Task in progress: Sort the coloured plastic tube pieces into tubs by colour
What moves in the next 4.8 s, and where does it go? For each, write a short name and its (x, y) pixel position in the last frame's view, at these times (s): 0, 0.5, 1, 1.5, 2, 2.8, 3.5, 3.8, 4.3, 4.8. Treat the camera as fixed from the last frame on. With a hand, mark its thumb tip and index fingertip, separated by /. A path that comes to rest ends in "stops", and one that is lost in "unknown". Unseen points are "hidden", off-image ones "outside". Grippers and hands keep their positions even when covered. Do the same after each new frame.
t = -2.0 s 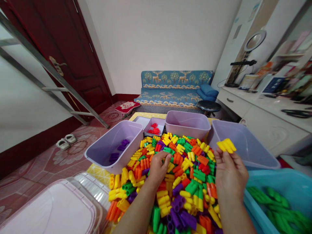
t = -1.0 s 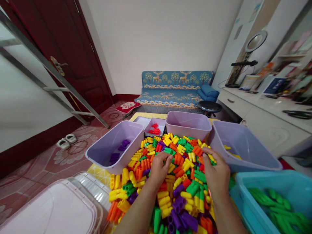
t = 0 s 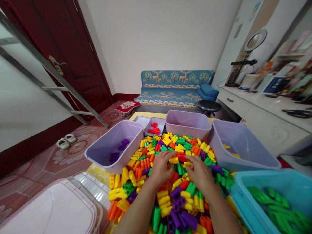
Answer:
yellow tube piece: hidden (184, 163) (225, 143) hidden hidden hidden hidden hidden hidden hidden
red tube piece: (181, 157) (181, 157) (181, 157) (181, 162) (179, 157) (157, 128) hidden hidden hidden hidden
orange triple tube piece: hidden hidden hidden hidden hidden (173, 160) (175, 160) (176, 158) (180, 157) hidden
left hand: (171, 165)/(178, 154) (172, 158)/(176, 156) (171, 157)/(174, 155) (166, 155)/(170, 151) (173, 157)/(174, 150) (163, 143)/(155, 131) (174, 167)/(179, 154) (176, 163)/(177, 154) (172, 155)/(174, 158) (172, 164)/(174, 154)
right hand: (188, 167)/(184, 157) (187, 158)/(186, 160) (209, 151)/(210, 145) (182, 166)/(179, 155) (181, 159)/(182, 157) (180, 160)/(179, 158) (179, 167)/(177, 156) (178, 162)/(178, 154) (182, 159)/(184, 153) (186, 154)/(182, 148)

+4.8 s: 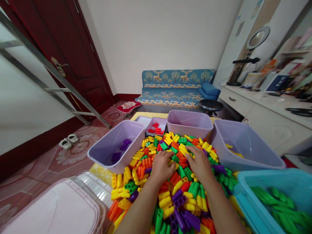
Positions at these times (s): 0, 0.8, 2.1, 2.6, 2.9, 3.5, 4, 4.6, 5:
yellow tube piece: (183, 150) (184, 155) (229, 137) hidden hidden hidden hidden hidden hidden
yellow triple tube piece: hidden hidden (174, 166) (174, 165) (173, 165) (168, 155) (176, 157) (235, 149) (237, 154)
orange tube piece: hidden hidden hidden hidden (182, 166) (180, 158) hidden hidden hidden
left hand: (173, 163)/(175, 154) (175, 163)/(176, 154) (172, 156)/(175, 153) (178, 170)/(176, 158) (174, 172)/(178, 157) (174, 159)/(172, 153) (173, 157)/(173, 154) (167, 154)/(169, 148) (167, 155)/(170, 147)
right hand: (187, 154)/(183, 148) (181, 157)/(180, 147) (214, 148)/(231, 140) (187, 161)/(188, 153) (181, 171)/(179, 155) (176, 161)/(175, 151) (176, 161)/(175, 154) (225, 150)/(229, 151) (214, 149)/(214, 143)

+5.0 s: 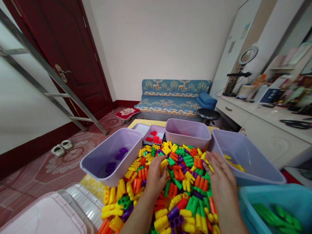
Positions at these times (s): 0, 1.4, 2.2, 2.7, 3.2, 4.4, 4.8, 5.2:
orange tube piece: hidden hidden hidden (185, 166) (177, 168) (191, 136) hidden hidden
left hand: (165, 167)/(168, 158) (169, 168)/(172, 163) (171, 170)/(174, 167) (173, 169)/(175, 167) (176, 172)/(178, 168) (174, 177)/(177, 167) (173, 181)/(179, 167) (174, 178)/(178, 170)
right hand: (213, 162)/(213, 155) (194, 163)/(199, 159) (194, 165)/(195, 158) (186, 165)/(184, 162) (178, 171)/(177, 164) (180, 179)/(179, 170) (183, 172)/(180, 170) (182, 173)/(181, 173)

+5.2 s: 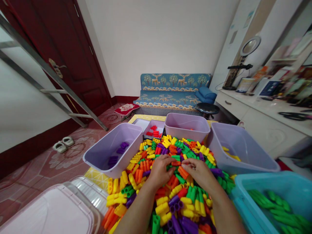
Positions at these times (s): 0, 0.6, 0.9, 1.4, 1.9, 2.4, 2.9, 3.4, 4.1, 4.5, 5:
orange triple tube piece: hidden hidden hidden hidden (189, 166) (185, 165) (189, 125) hidden hidden hidden hidden
yellow tube piece: hidden hidden hidden hidden hidden hidden hidden (179, 166) (216, 150) hidden hidden
yellow tube piece: hidden hidden hidden hidden hidden hidden hidden hidden hidden (185, 158) (214, 145)
left hand: (174, 169)/(178, 162) (175, 168)/(179, 160) (175, 169)/(179, 161) (171, 159)/(174, 156) (182, 177)/(180, 160) (174, 162)/(177, 160) (176, 166)/(177, 163) (174, 172)/(178, 157) (175, 168)/(179, 160) stops
right hand: (182, 165)/(181, 164) (187, 163)/(184, 155) (180, 171)/(175, 159) (187, 162)/(185, 160) (189, 170)/(185, 161) (184, 166)/(182, 163) (190, 159)/(190, 154) (179, 169)/(175, 160) (219, 150)/(219, 152) (186, 158)/(189, 165) (211, 152)/(205, 153)

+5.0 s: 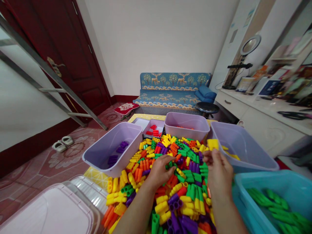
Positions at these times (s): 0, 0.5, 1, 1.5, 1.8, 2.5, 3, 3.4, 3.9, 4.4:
purple tube piece: hidden hidden hidden (176, 165) (172, 159) hidden hidden hidden hidden hidden
yellow tube piece: hidden hidden hidden hidden hidden (175, 169) (175, 167) (176, 160) (181, 160) hidden
left hand: (174, 168)/(178, 159) (171, 160)/(174, 158) (170, 167)/(174, 154) (173, 163)/(173, 153) (174, 162)/(174, 154) (126, 144)/(131, 135) (177, 175)/(178, 158) (171, 165)/(178, 150) (176, 166)/(178, 160) (175, 166)/(177, 159)
right hand: (210, 151)/(205, 152) (188, 160)/(187, 155) (181, 167)/(175, 155) (178, 159)/(178, 152) (176, 159)/(176, 155) (182, 157)/(181, 154) (179, 171)/(178, 160) (175, 164)/(173, 157) (184, 161)/(180, 155) (202, 152)/(203, 146)

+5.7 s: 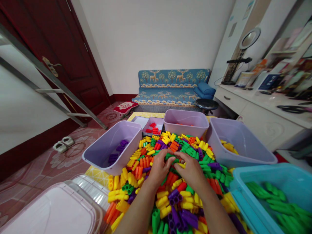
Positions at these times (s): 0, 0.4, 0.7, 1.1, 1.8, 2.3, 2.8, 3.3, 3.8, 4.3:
green tube piece: hidden (177, 161) (180, 162) (184, 155) hidden hidden hidden hidden hidden hidden
green tube piece: hidden hidden hidden hidden hidden (174, 158) (288, 174) hidden hidden hidden
left hand: (174, 157)/(174, 155) (173, 157)/(174, 155) (170, 157)/(177, 152) (172, 157)/(171, 151) (171, 155)/(171, 150) (170, 154)/(174, 153) (172, 157)/(176, 156) (173, 162)/(164, 148) (174, 164)/(170, 148) (174, 165)/(178, 150)
right hand: (176, 163)/(172, 154) (180, 162)/(174, 157) (180, 162)/(177, 158) (182, 158)/(182, 152) (186, 152)/(185, 148) (175, 160)/(175, 162) (256, 154)/(252, 151) (188, 157)/(192, 147) (179, 164)/(178, 150) (176, 163)/(175, 148)

